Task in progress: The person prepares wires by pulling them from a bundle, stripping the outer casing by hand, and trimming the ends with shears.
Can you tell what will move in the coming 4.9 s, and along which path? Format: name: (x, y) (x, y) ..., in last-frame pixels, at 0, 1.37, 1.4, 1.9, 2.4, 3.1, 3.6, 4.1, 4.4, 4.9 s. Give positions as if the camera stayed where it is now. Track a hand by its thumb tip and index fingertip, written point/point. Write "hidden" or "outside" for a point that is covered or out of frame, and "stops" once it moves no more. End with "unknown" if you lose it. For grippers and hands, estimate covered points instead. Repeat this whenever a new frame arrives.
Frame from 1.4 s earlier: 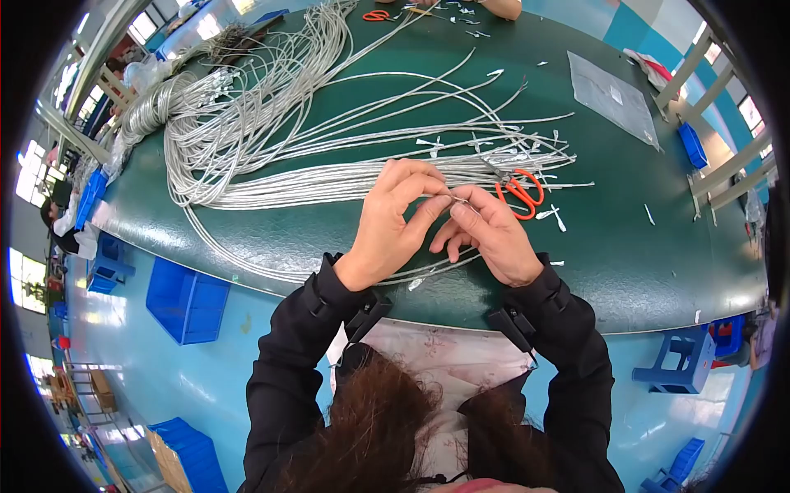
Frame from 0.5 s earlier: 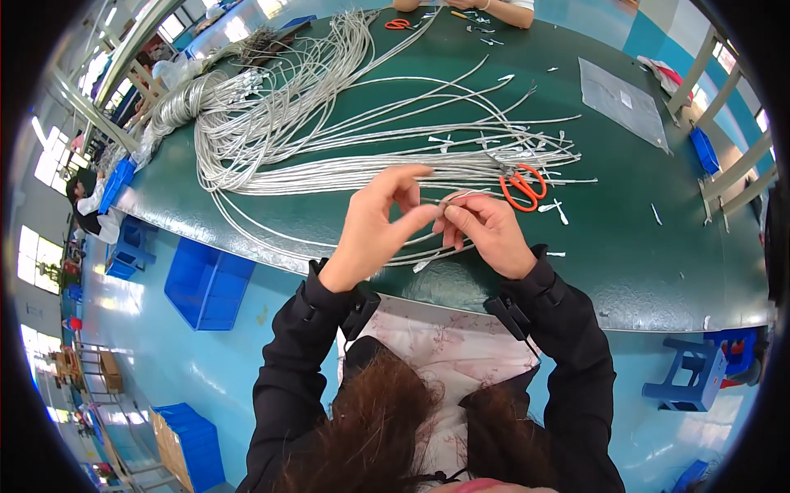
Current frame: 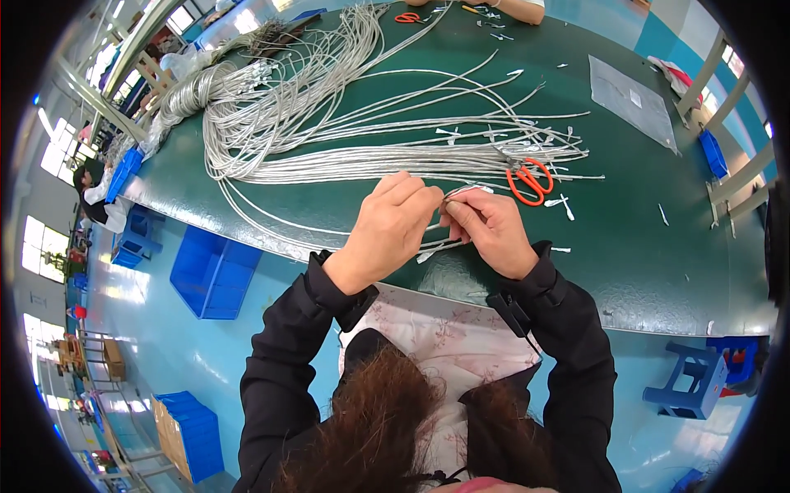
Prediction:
silver braided wire: (318, 229) (345, 213) (348, 212) (389, 173) (389, 175) (389, 177) (389, 177) (389, 177) hidden hidden
silver braided wire: (302, 245) (302, 245) (302, 245) (302, 245) (302, 245) (302, 245) (393, 252) (436, 219) (466, 165) (468, 182)
left hand: (434, 208)/(439, 195) (436, 195)/(439, 183) (440, 199)/(442, 189) (414, 242)/(416, 247) (323, 228)/(322, 224) (254, 223)/(254, 217) (298, 211)/(295, 200) (407, 230)/(408, 224) (475, 167)/(477, 165) (500, 184)/(499, 193)
right hand: (453, 206)/(443, 210) (453, 199)/(446, 201) (458, 199)/(451, 200) (515, 163)/(501, 167) (514, 37)/(497, 33) (547, 153)/(536, 157) (549, 158)/(540, 163) (529, 162)/(521, 164) (530, 167)/(519, 163) (523, 168)/(514, 166)

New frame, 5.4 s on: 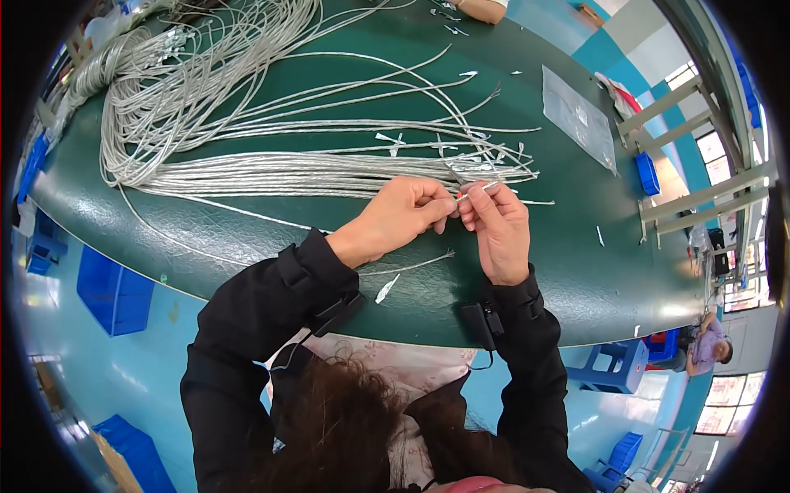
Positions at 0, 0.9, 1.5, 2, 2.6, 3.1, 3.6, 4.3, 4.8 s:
silver braided wire: (413, 217) (407, 220) (408, 215) (402, 219) (406, 228) (406, 229) (411, 237) stops
left hand: (454, 206)/(453, 218) (433, 183)/(431, 182) (423, 182)/(422, 171) (417, 185)/(414, 180) (417, 183)/(414, 176) (418, 190)/(416, 181) (422, 186)/(418, 174) (419, 192)/(418, 176) (422, 191)/(418, 167)
right hand: (477, 190)/(467, 191) (447, 182)/(437, 175) (435, 186)/(430, 184) (429, 194)/(427, 192) (429, 192)/(426, 193) (427, 194)/(424, 195) (428, 195)/(426, 197) stops

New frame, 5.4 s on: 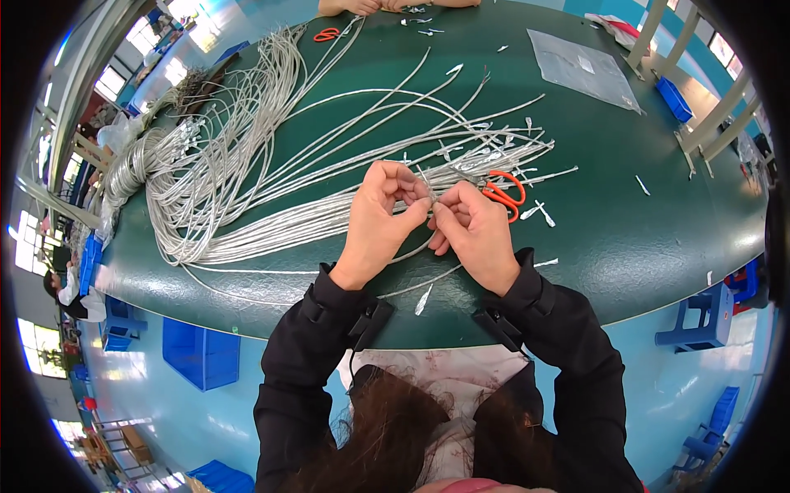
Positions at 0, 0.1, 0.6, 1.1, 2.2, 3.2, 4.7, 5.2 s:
left hand: (426, 203)/(412, 178) (425, 205)/(412, 180) (424, 201)/(408, 174) (428, 208)/(417, 180) (429, 207)/(418, 181) (424, 203)/(416, 181) (432, 207)/(425, 181) (434, 211)/(428, 178)
right hand: (437, 210)/(437, 212) (436, 209)/(436, 212) (440, 205)/(440, 208) (440, 205)/(439, 209) (446, 204)/(447, 198) (447, 204)/(447, 201) (451, 200)/(450, 201) (456, 195)/(453, 198)

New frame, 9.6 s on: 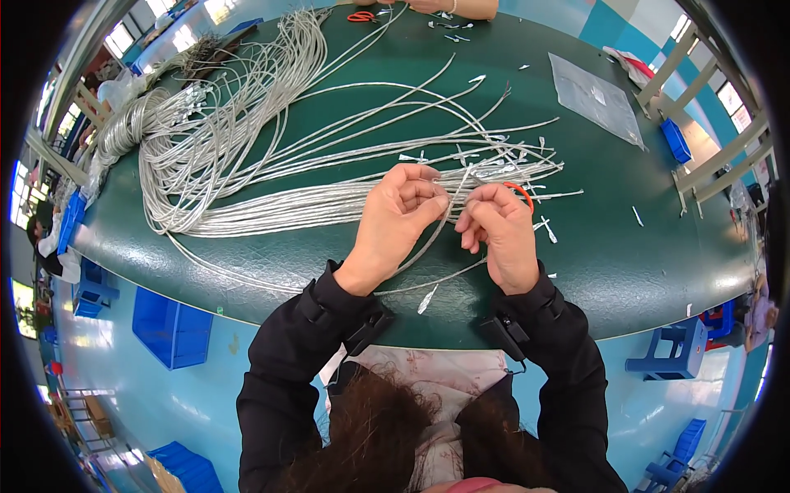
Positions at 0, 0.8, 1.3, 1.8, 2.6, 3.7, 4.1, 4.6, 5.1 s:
silver braided wire: (422, 250) (420, 249) (424, 251) (428, 248) (420, 257) (417, 254) (417, 258) (423, 225) (407, 219)
orange-handled shears: (513, 192) (513, 192) (513, 192) (513, 192) (513, 192) (513, 192) (513, 192) (513, 192) (496, 199)
left hand: (444, 202)/(436, 176) (440, 199)/(436, 175) (446, 204)/(442, 183) (446, 206)/(441, 184) (445, 199)/(438, 163) (438, 193)/(442, 160) (432, 196)/(442, 173) (430, 185)/(441, 180) (428, 184)/(439, 177)
right hand: (470, 203)/(465, 199) (475, 193)/(466, 194) (477, 197)/(466, 201) (473, 197)/(466, 201) (448, 214)/(433, 213) (450, 215)/(437, 211) (448, 220)/(433, 214) (460, 199)/(454, 193) (505, 202)/(509, 187)

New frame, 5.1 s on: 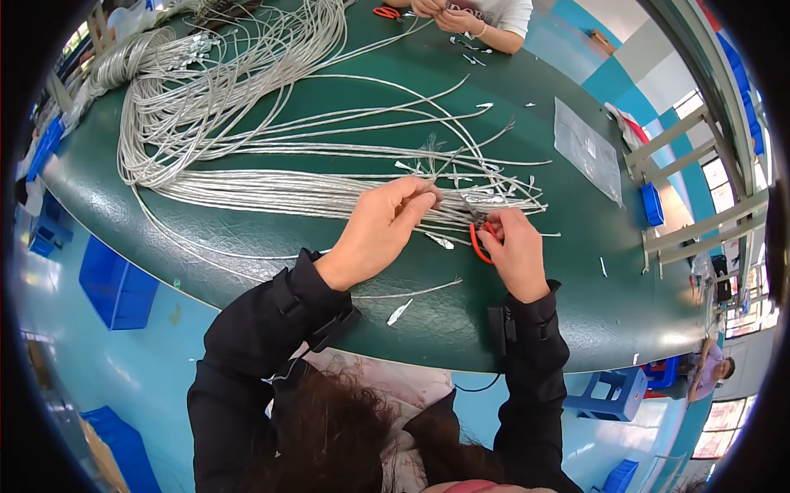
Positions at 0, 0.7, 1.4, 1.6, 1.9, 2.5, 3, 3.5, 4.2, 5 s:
orange-handled shears: (481, 227) (507, 219) (500, 219) (496, 219) (494, 221) (492, 223) (489, 224) (487, 228) (478, 237) (476, 239)
left hand: (428, 199)/(438, 196) (429, 199)/(440, 187) (431, 214)/(436, 209) (430, 218)/(436, 213) (429, 222)/(434, 217) (423, 221)/(428, 217) (424, 228)/(428, 224) (425, 232)/(429, 225) (425, 225)/(431, 216) (428, 222)/(433, 218)
right hand: (487, 232)/(495, 218) (502, 229)/(518, 203) (497, 234)/(508, 204) (494, 236)/(503, 207) (493, 238)/(500, 208) (491, 241)/(498, 212) (488, 244)/(493, 213) (486, 246)/(492, 216) (472, 251)/(482, 222) (459, 243)/(471, 220)

